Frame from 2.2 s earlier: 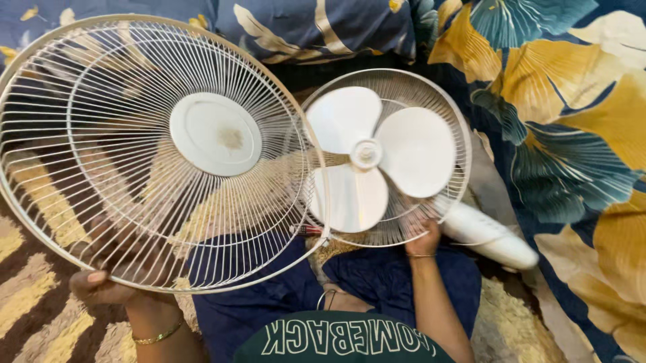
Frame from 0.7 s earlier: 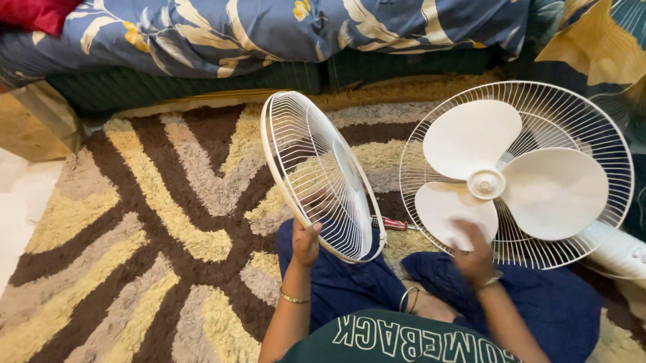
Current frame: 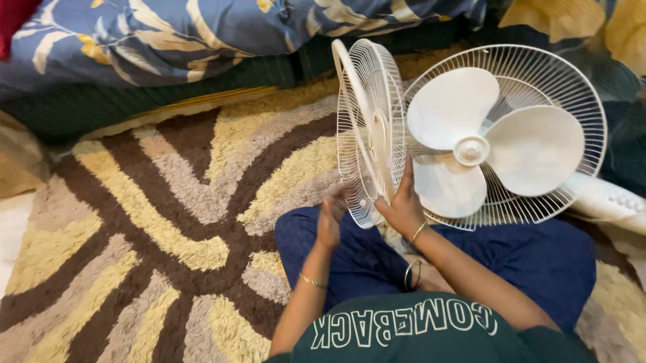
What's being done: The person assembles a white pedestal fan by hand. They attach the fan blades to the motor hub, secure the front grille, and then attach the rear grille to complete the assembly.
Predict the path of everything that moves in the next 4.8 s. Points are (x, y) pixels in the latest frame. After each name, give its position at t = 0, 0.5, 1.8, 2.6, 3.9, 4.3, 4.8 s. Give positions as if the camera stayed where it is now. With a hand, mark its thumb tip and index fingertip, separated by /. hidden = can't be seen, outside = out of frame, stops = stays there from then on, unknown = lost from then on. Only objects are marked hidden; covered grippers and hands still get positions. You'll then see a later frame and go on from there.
white wire front grille: (371, 133) (380, 130) (249, 155) (252, 176) stops
white plastic rim ring: (363, 126) (423, 135) (492, 105) (484, 111) (413, 61) (433, 51) (414, 88)
left hand: (324, 195)/(347, 184) (316, 177)/(301, 180) (256, 230)/(255, 218) (363, 132)/(329, 129) (335, 110)/(332, 116) (340, 91)/(331, 86) (334, 94)/(331, 92)
right hand: (381, 201)/(413, 158) (447, 184)/(465, 148) (581, 128)/(574, 138) (583, 141)/(589, 132) (502, 81)/(505, 73) (517, 78)/(527, 71) (507, 83)/(508, 77)

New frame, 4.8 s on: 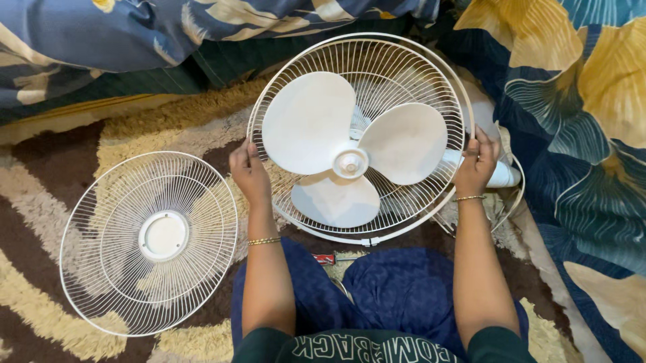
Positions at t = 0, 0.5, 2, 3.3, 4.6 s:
white plastic rim ring: (360, 138) (358, 142) (359, 141) (354, 138) (366, 121)
white fan with blades and rear grille: (353, 153) (353, 153) (354, 154) (353, 153) (365, 134)
left hand: (252, 144)/(249, 138) (246, 147)/(244, 139) (246, 145)/(245, 139) (247, 161)/(252, 159) (311, 211)/(303, 202)
right hand: (473, 139)/(475, 127) (469, 140)/(474, 128) (466, 138)/(468, 127) (461, 143)/(463, 138) (417, 204)/(413, 199)

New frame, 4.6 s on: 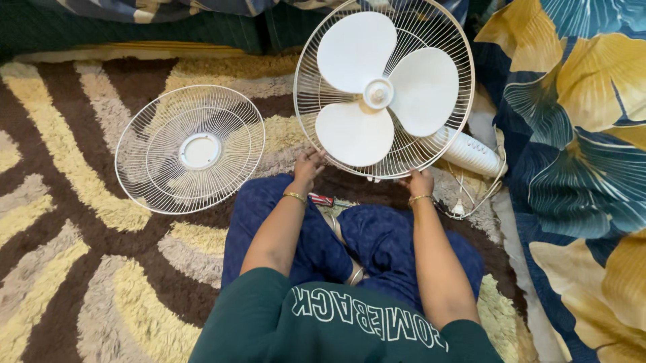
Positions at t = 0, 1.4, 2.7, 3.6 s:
white fan with blades and rear grille: (381, 93) (384, 85) stops
left hand: (325, 150)/(320, 146) (334, 139)/(336, 150) (349, 152)/(351, 154) (347, 154)/(344, 151)
right hand: (410, 163)/(408, 159) (415, 161)/(413, 163) (411, 154)/(416, 152) (436, 145)/(435, 149)

